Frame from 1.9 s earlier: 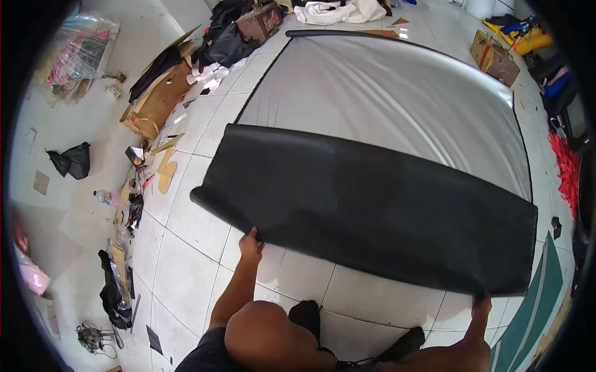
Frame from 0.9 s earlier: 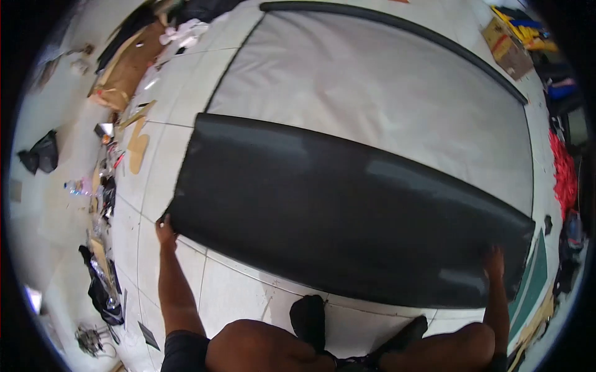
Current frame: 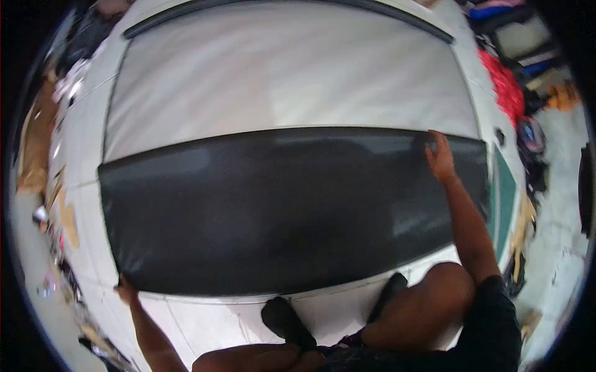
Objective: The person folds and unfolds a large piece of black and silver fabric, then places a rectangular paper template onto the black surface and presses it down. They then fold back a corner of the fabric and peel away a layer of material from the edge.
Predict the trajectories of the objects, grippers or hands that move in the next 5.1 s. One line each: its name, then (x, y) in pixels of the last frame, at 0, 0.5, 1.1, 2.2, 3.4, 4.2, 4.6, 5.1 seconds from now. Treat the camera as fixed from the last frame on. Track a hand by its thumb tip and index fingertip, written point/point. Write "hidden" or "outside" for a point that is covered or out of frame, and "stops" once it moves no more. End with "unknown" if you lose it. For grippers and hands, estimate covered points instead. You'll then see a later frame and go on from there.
black and silver fabric sheet: (293, 158) (303, 137) stops
tan rectangular paper template: hidden (438, 288) (436, 295) (439, 179) (438, 167) (437, 165) (440, 170) (443, 177)
left hand: (120, 271)/(118, 285) (174, 285)/(168, 279) (229, 246)/(218, 236) (409, 245)/(410, 222) (426, 216)/(430, 193) stops
right hand: (428, 147)/(430, 135) (443, 285)/(449, 292) (440, 300)/(444, 305) (454, 184)/(453, 182) (431, 162)/(435, 145) (430, 160)/(433, 144) unknown

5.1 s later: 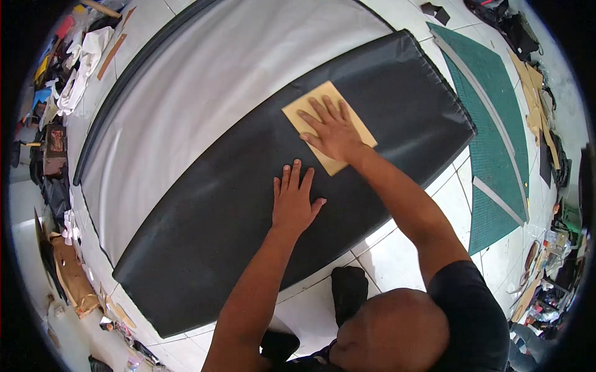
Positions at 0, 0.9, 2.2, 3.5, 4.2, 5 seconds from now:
black and silver fabric sheet: (240, 156) (240, 156) (240, 156) (240, 156) (240, 156) (125, 291)
tan rectangular paper template: (329, 127) (358, 183) (350, 184) (346, 192) stops
left hand: (322, 199)/(309, 169) (322, 202)/(310, 169) (192, 306)/(175, 284) (155, 365)/(150, 359) (170, 364)/(171, 361) (160, 336)/(155, 333)
right hand: (304, 136)/(302, 111) (336, 198)/(333, 171) (320, 221)/(320, 194) (279, 289)/(283, 271) (239, 286)/(238, 275) (153, 327)/(152, 321)

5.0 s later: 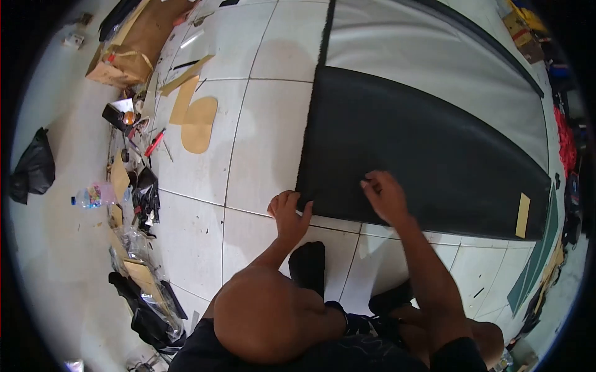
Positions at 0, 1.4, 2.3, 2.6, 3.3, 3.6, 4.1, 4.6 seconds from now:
black and silver fabric sheet: (438, 121) (419, 118) (422, 120) stops
left hand: (310, 203)/(300, 192) (317, 164)/(314, 173) stops
right hand: (365, 185)/(371, 178) (321, 178)/(324, 173) (321, 177)/(323, 172) (316, 178)/(322, 180) (314, 181)/(320, 179) (317, 177)/(325, 181) (314, 181)/(320, 177) (325, 176)/(327, 175)

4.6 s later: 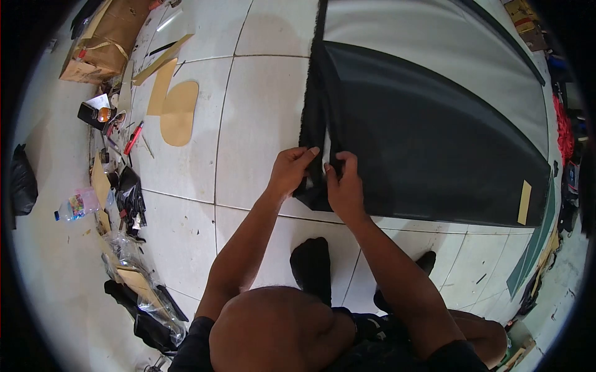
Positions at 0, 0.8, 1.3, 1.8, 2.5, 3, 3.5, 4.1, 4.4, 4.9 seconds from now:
left hand: (316, 150)/(317, 159) (315, 150)/(315, 161) (318, 151)/(316, 163) (314, 149)/(314, 162) (314, 151)/(313, 162) (315, 148)/(317, 159) (304, 150)/(309, 151) (306, 156)/(298, 147) (309, 150)/(309, 153) (318, 154)/(317, 152)
right hand: (329, 167)/(331, 165) (321, 168)/(327, 170) (316, 174)/(322, 169) (324, 167)/(330, 169) (317, 172)/(325, 172) (323, 169)/(327, 163) (322, 171)/(329, 168) (328, 172)/(331, 164) (322, 173)/(323, 166) (320, 166)/(326, 167)

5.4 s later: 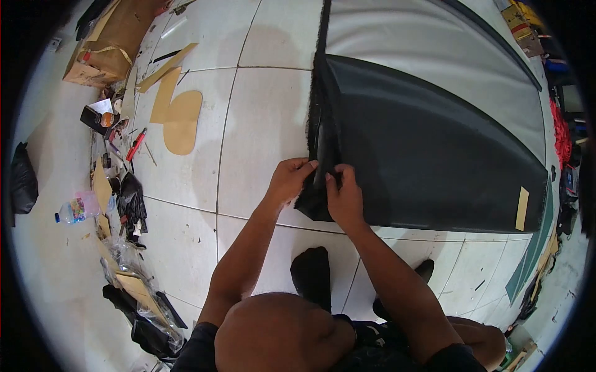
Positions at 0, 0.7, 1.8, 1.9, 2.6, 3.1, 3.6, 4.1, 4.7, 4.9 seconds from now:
right hand: (331, 175)/(332, 174) (318, 178)/(326, 181) (318, 179)/(325, 180) (320, 178)/(325, 182) (316, 182)/(323, 178) (324, 178)/(329, 178) (317, 182)/(323, 177) (327, 177)/(330, 174) (316, 179)/(323, 177) (321, 176)/(327, 177)

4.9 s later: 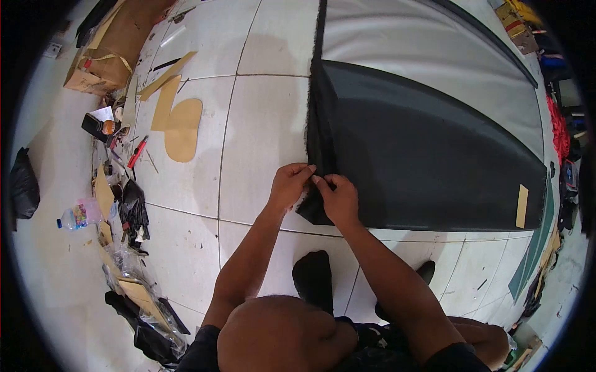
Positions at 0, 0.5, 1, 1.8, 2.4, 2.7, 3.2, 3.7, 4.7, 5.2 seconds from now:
black and silver fabric sheet: (441, 118) (441, 118) (440, 118) (440, 118) (436, 117) (453, 122) (468, 130) (516, 150) stops
tan rectangular paper template: (521, 206) (521, 206) (521, 206) (521, 206) (521, 206) (521, 206) (521, 206) (521, 206) (514, 274) (518, 269)
left hand: (312, 169)/(314, 173) (313, 171)/(315, 175) (313, 167)/(315, 171) (312, 167)/(315, 170) (309, 163)/(312, 167) (331, 172)/(318, 170) (312, 181)/(307, 179) (310, 182)/(289, 165) (409, 217)/(401, 186) (411, 213)/(397, 199)
right hand: (320, 180)/(326, 182) (315, 187)/(321, 183) (325, 181)/(327, 180) (324, 182)/(327, 181) (315, 187)/(320, 185) (341, 202)/(343, 184) (496, 234)/(497, 224) (501, 233)/(508, 224) (519, 276)/(519, 276) (517, 247)/(511, 250)

